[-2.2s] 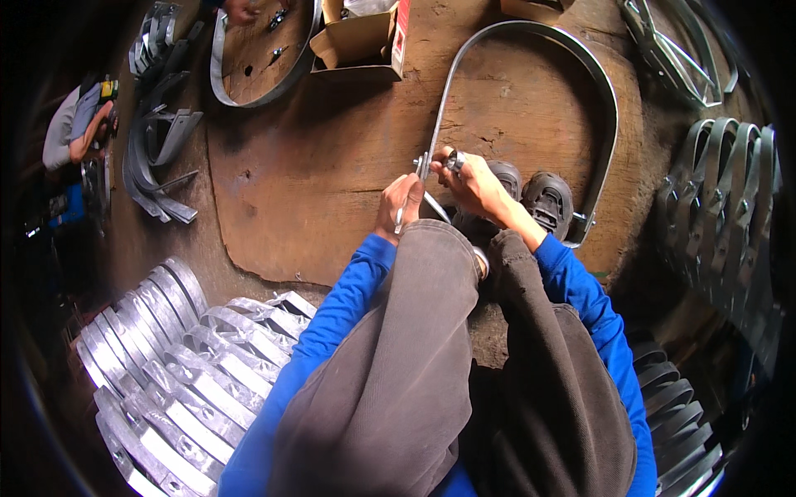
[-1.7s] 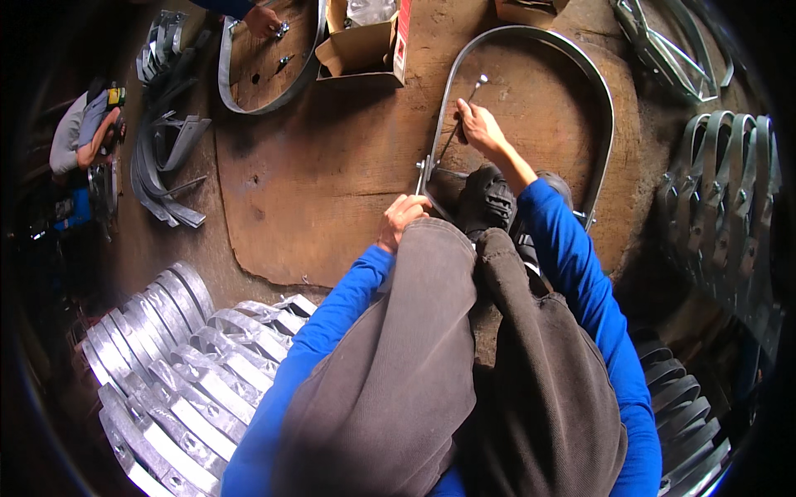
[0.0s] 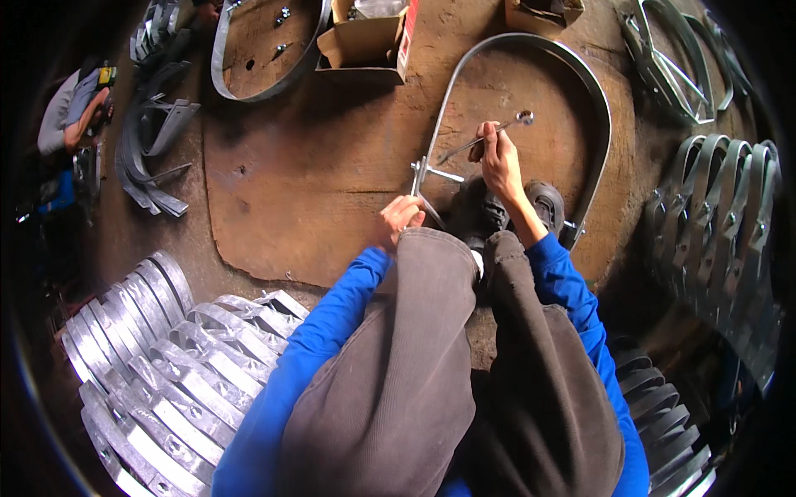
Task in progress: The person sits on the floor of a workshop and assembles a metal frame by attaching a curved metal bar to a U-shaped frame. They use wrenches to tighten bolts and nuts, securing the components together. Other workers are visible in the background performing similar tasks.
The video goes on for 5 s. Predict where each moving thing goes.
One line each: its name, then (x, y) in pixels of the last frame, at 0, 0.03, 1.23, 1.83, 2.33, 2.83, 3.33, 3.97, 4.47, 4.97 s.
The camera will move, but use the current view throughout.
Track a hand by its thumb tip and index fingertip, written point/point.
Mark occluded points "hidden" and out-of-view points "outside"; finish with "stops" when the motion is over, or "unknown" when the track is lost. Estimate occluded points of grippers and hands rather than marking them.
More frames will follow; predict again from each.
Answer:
silver combination wrench: (483, 138) (483, 144) (451, 122) (456, 162) (443, 128) (471, 126) (627, 249) (580, 275) (581, 276) (613, 216)
silver combination wrench: (414, 193) (414, 194) (411, 195) (406, 192) (409, 192) (398, 192) (382, 211) (589, 195) (576, 200) (561, 254)
left hand: (425, 211)/(418, 212) (425, 212)/(419, 212) (422, 214)/(415, 214) (414, 215)/(410, 214) (414, 212)/(407, 213) (401, 211)/(397, 213) (378, 214)/(370, 221) (609, 188)/(590, 197) (593, 196)/(580, 205) (574, 257)/(566, 257)
right hand: (481, 130)/(472, 140) (479, 139)/(472, 145) (449, 108)/(453, 115) (444, 168)/(454, 163) (432, 126)/(436, 124) (478, 108)/(473, 113) (641, 253)/(621, 246) (577, 283)/(575, 274) (585, 283)/(569, 275) (617, 189)/(619, 186)

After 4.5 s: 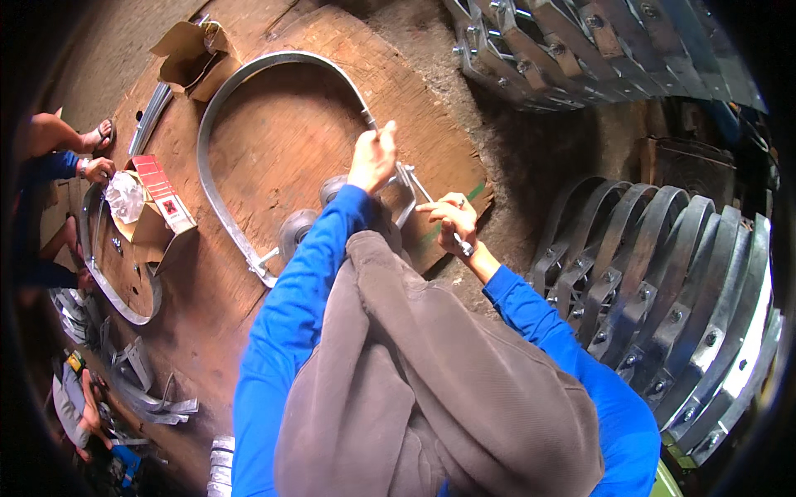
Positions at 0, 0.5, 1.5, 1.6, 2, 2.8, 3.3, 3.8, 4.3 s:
silver combination wrench: (439, 211) (410, 133) (392, 112) (415, 110) (426, 138) (425, 158) (418, 151) (398, 108) (414, 94)
silver combination wrench: (383, 149) (404, 213) (428, 219) (431, 218) (430, 221) (434, 221) (435, 222) (436, 198) (333, 176)
left hand: (392, 129)/(392, 148) (418, 202)/(413, 208) (437, 219)/(425, 224) (440, 216)/(426, 223) (431, 228)/(426, 230) (432, 232)/(432, 226) (437, 220)/(434, 223) (436, 206)/(430, 209) (342, 166)/(354, 172)
right hand: (442, 217)/(433, 218) (384, 109)/(384, 105) (378, 75)/(391, 65) (423, 60)/(406, 63) (456, 97)/(437, 106) (445, 137)/(429, 145) (424, 121)/(409, 131) (369, 63)/(381, 75) (419, 11)/(423, 44)

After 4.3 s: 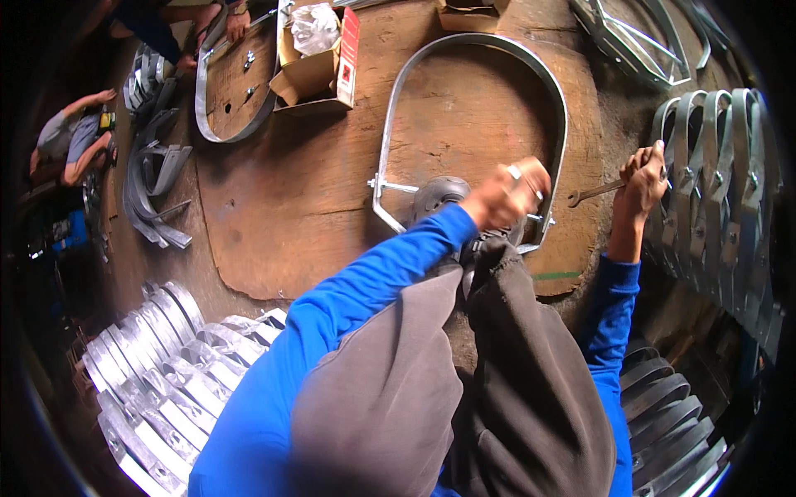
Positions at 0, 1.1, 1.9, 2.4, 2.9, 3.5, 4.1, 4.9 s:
silver combination wrench: (616, 185) (414, 147) (382, 136) (393, 121) (412, 137) (413, 135) (385, 134) (369, 135)
silver combination wrench: (526, 184) (360, 149) (358, 153) (356, 181) (369, 204) stops
left hand: (542, 185)/(541, 195) (372, 120)/(380, 143) (359, 137)/(376, 158) (350, 168)/(357, 188) (377, 234)/(380, 234) (367, 226)/(364, 210) (359, 216)/(365, 221) (366, 215)/(370, 223)
right hand: (661, 142)/(647, 163) (446, 109)/(423, 133) (378, 97)/(380, 113) (391, 77)/(395, 86) (428, 81)/(430, 92) (412, 148)/(423, 122) (393, 141)/(389, 121) (371, 141)/(370, 137)

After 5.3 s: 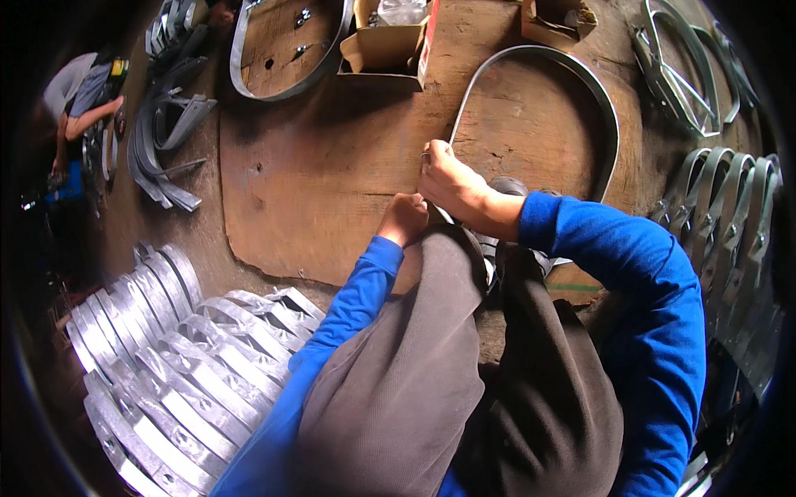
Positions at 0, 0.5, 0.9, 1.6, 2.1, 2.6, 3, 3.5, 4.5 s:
silver combination wrench: (428, 162) (433, 159) (452, 140) (473, 143) (624, 237) (571, 279) (559, 278) stops
silver combination wrench: (423, 194) (426, 193) (428, 192) (420, 194) (544, 195) (585, 215) (589, 203) (587, 209) (568, 250)
left hand: (421, 205)/(425, 205) (430, 207)/(425, 199) (426, 211)/(427, 204) (417, 208)/(419, 192) (534, 202)/(537, 203) (589, 218)/(579, 225) (594, 205)/(589, 207) (590, 214)/(581, 218) (575, 255)/(566, 259)
right hand: (445, 185)/(450, 173) (452, 177)/(456, 171) (462, 146)/(469, 128) (482, 158)/(495, 128) (621, 261)/(621, 261) (568, 296)/(568, 293) (556, 289)/(560, 282) (560, 284)/(560, 281) (558, 282)/(553, 282)

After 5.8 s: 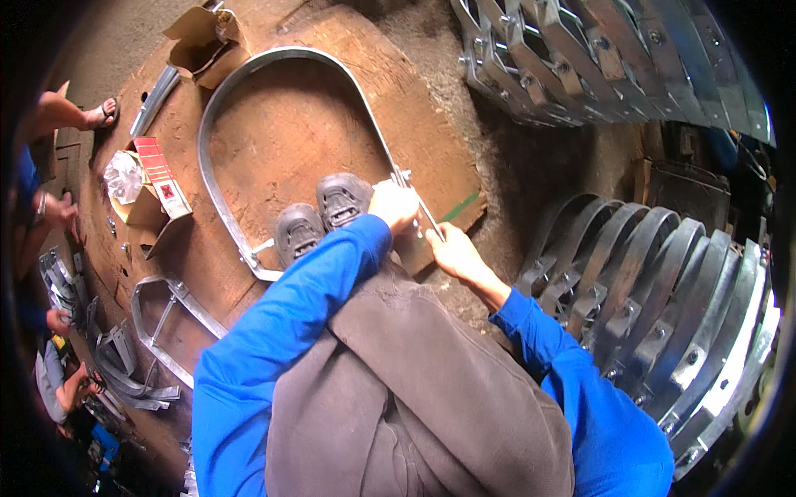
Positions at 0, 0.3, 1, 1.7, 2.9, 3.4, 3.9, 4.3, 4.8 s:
silver combination wrench: (434, 225) (436, 211) (407, 147) (425, 128) (449, 194) (436, 213) (388, 115) (436, 157) (430, 220)
silver combination wrench: (409, 209) (409, 207) (413, 225) (401, 227) (391, 217) (394, 224) (403, 230) (388, 219) (396, 218)
left hand: (409, 195)/(413, 206) (409, 202)/(410, 212) (416, 219)/(414, 219) (404, 213)/(412, 211) (399, 203)/(403, 210) (401, 208)/(409, 211) (404, 209)/(409, 213) (396, 209)/(400, 213) (402, 205)/(407, 212)
right hand: (427, 231)/(433, 233) (427, 220)/(434, 234) (401, 160)/(399, 165) (434, 125)/(449, 134) (439, 193)/(427, 183) (424, 208)/(416, 200) (381, 104)/(381, 105) (424, 140)/(424, 144) (417, 222)/(416, 212)

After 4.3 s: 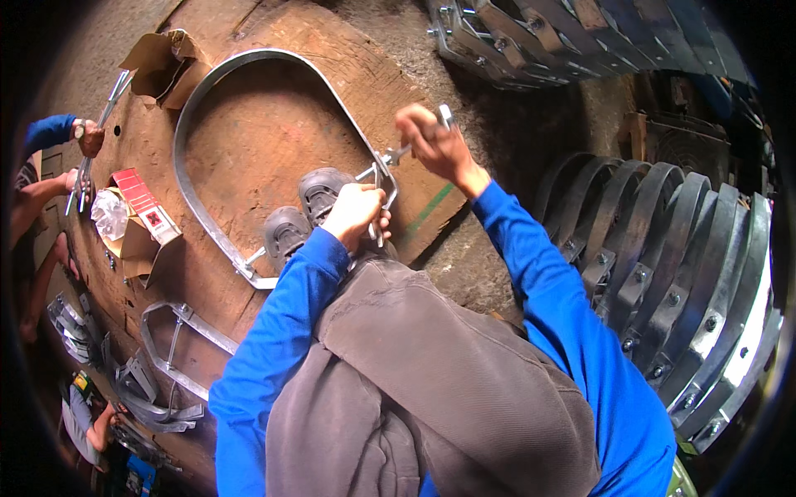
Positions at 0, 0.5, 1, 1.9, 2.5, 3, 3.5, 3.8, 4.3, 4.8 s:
silver combination wrench: (417, 138) (421, 205) (393, 141) (376, 99) (412, 145) (423, 154) (416, 156) (415, 156) (411, 156) (401, 139)
silver combination wrench: (377, 210) (384, 208) (390, 220) (386, 212) (335, 175) (319, 163) (355, 134) (355, 127) (354, 129) (366, 134)
left hand: (383, 198)/(388, 202) (389, 193)/(395, 200) (390, 195)/(395, 201) (391, 195)/(395, 198) (349, 171)/(351, 183) (313, 161)/(307, 158) (346, 129)/(334, 131) (334, 121)/(326, 114) (341, 127)/(337, 126) (368, 126)/(360, 124)
right hand: (401, 122)/(402, 126) (408, 209)/(405, 198) (378, 123)/(375, 129) (364, 68)/(369, 79) (407, 127)/(408, 140) (421, 140)/(415, 152) (405, 142)/(407, 152) (405, 139)/(406, 151) (397, 139)/(399, 145) (386, 130)/(388, 134)

